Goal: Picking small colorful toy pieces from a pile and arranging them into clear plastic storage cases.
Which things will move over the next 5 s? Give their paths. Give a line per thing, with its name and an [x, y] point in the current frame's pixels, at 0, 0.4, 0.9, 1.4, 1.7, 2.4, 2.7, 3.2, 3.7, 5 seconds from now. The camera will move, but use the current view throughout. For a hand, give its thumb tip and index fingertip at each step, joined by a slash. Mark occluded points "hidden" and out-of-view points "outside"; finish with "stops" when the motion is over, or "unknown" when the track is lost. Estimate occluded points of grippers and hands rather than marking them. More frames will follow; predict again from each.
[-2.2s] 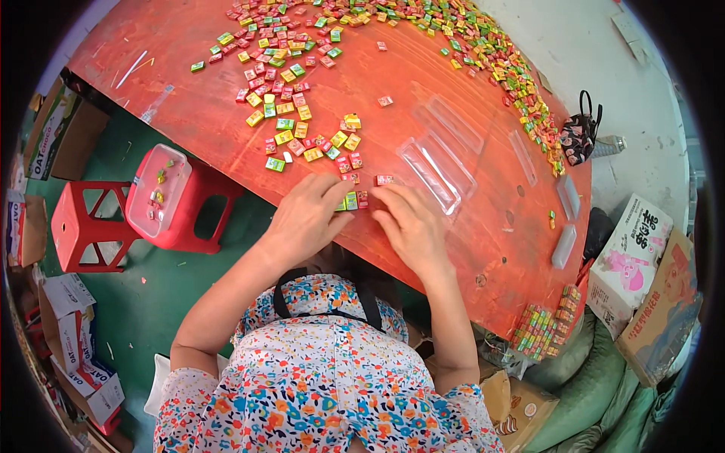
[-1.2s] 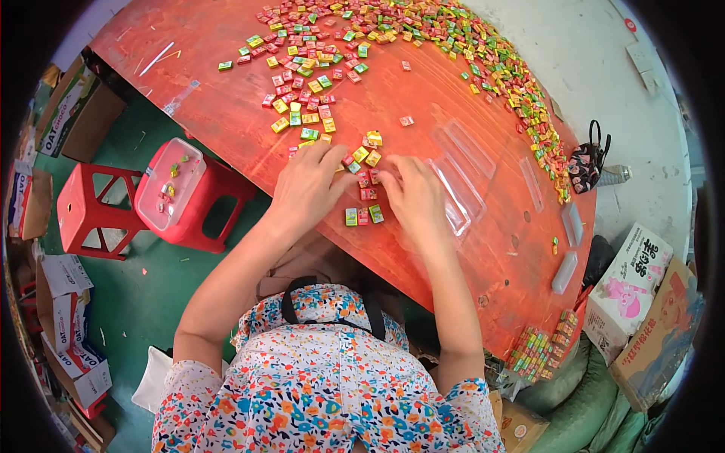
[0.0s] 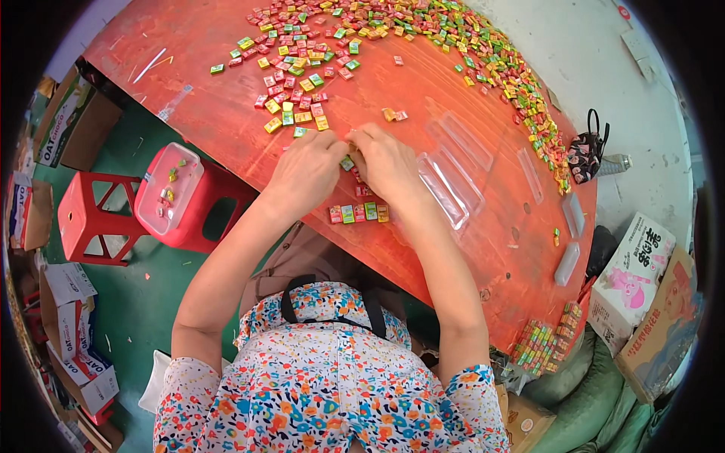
clear plastic case: [443, 190] [443, 190] [443, 190] [443, 190] [443, 190] [443, 190] [445, 191] [437, 213] [443, 223] [443, 223]
red toy piece: [359, 213] [359, 213] [359, 213] [359, 213] [356, 212] [429, 184] hidden hidden hidden hidden
green toy piece: [370, 211] [370, 211] [370, 211] [370, 211] [366, 210] [435, 190] [430, 183] hidden hidden hidden
yellow toy piece: [383, 213] [383, 213] [383, 213] [383, 213] [378, 216] [442, 198] [442, 196] hidden hidden hidden
yellow toy piece: hidden hidden [361, 150] [391, 215] [410, 212] [449, 208] [448, 205] hidden hidden hidden
left hand: [335, 162]/[335, 153] [340, 166]/[340, 162] [323, 211]/[316, 204] [328, 229]/[326, 197] [339, 229]/[340, 201] [416, 184]/[427, 174] [412, 205]/[437, 165] [411, 266]/[432, 202] [359, 204]/[349, 141] [353, 153]/[353, 114]
right hand: [359, 149]/[355, 136] [360, 152]/[351, 139] [363, 153]/[355, 142] [391, 225]/[389, 203] [372, 225]/[375, 200] [440, 208]/[453, 194] [442, 218]/[460, 198] [421, 250]/[441, 213] [382, 217]/[398, 178] [378, 106]/[384, 88]

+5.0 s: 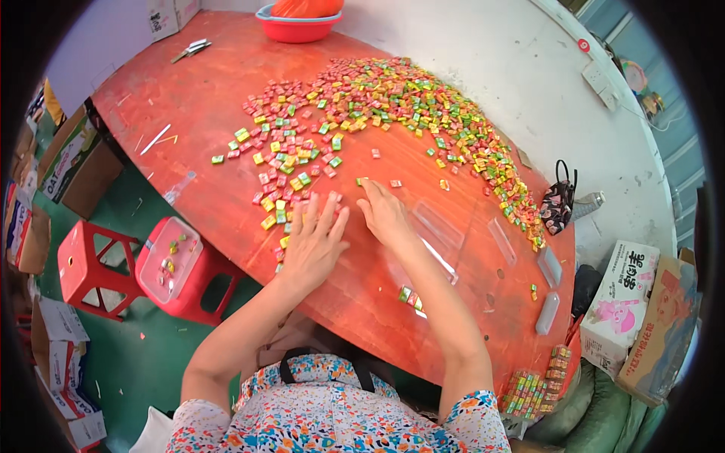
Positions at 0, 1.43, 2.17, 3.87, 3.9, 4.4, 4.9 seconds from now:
red toy piece: hidden hidden hidden [353, 296] [353, 295] [347, 292] [332, 296]
left hand: [340, 244]/[340, 209] [297, 136]/[296, 127] [281, 188]/[275, 162] [319, 305]/[315, 293] stops
right hand: [362, 200]/[366, 181] [323, 157]/[331, 141] [311, 250]/[303, 215] [351, 307]/[348, 288] stops

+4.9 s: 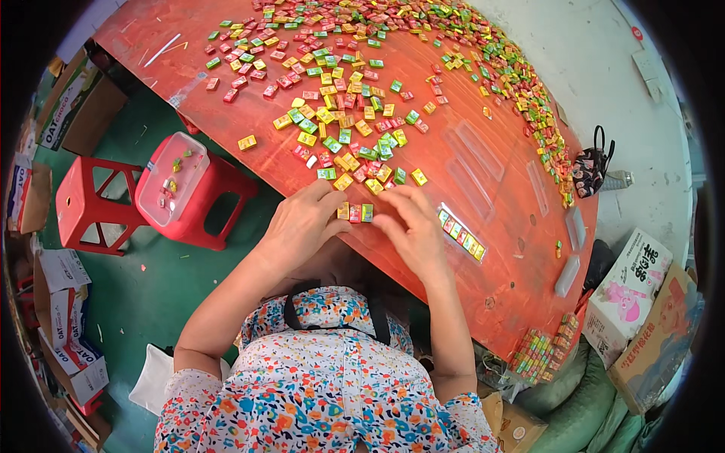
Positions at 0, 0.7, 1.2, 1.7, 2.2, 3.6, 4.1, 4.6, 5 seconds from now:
green toy piece: [367, 213] [367, 213] [367, 213] [367, 213] [367, 213] [367, 213] [365, 212] [440, 203] [462, 189]
red toy piece: [356, 213] [355, 213] [355, 213] [355, 213] [355, 213] [355, 213] [354, 212] [431, 199] [456, 182]
yellow toy piece: [374, 186] [386, 187] [382, 216] [382, 216] [382, 216] [382, 216] [379, 216] [450, 212] [469, 196]
red toy piece: hidden [363, 171] [363, 171] [353, 168] [392, 189] [394, 218] [389, 219] [455, 218] [473, 203]
left hand: [346, 224]/[339, 204] [338, 184]/[335, 173] [327, 212]/[318, 195] [321, 183]/[319, 165] [322, 173]/[319, 167] [344, 229]/[337, 200] [350, 227]/[351, 197] [428, 206]/[433, 189] [449, 183]/[460, 169]
right hand: [373, 224]/[379, 198] [382, 195]/[387, 175] [389, 204]/[398, 189] [357, 175]/[361, 161] [392, 198]/[395, 181] [409, 227]/[410, 210] [386, 230]/[393, 205] [451, 222]/[461, 210] [471, 211]/[481, 197]

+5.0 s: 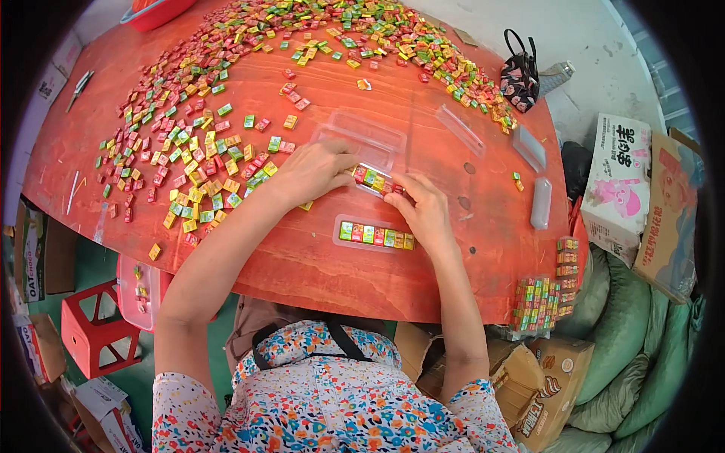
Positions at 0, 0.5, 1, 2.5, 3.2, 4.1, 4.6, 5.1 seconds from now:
clear plastic case: [375, 181] [371, 180] [378, 222] [351, 264] stops
red toy piece: hidden hidden hidden hidden hidden hidden [290, 145] [310, 149]
left hand: [349, 182]/[356, 161] [355, 228]/[359, 164] [373, 270]/[367, 215] [249, 214]/[240, 198] [258, 258]/[255, 238] [291, 197]/[291, 195] [237, 174]/[238, 168] [253, 123]/[257, 117]
right hand: [388, 196]/[393, 176] [364, 217]/[373, 173] [377, 211]/[373, 181] [290, 232]/[275, 217] [304, 234]/[299, 214] [316, 205]/[312, 191] [303, 161]/[295, 142] [312, 158]/[308, 139]

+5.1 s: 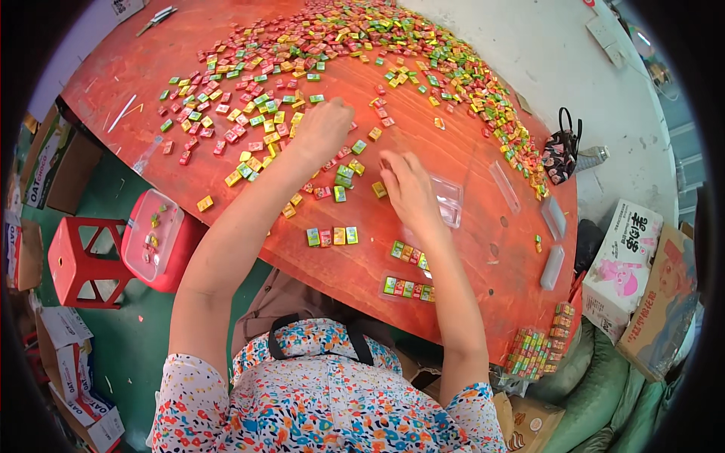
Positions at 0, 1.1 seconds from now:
red toy piece: [385, 164] [359, 232]
left hand: [337, 122]/[341, 118] [291, 243]/[294, 230]
right hand: [384, 172]/[385, 155] [372, 206]/[378, 183]

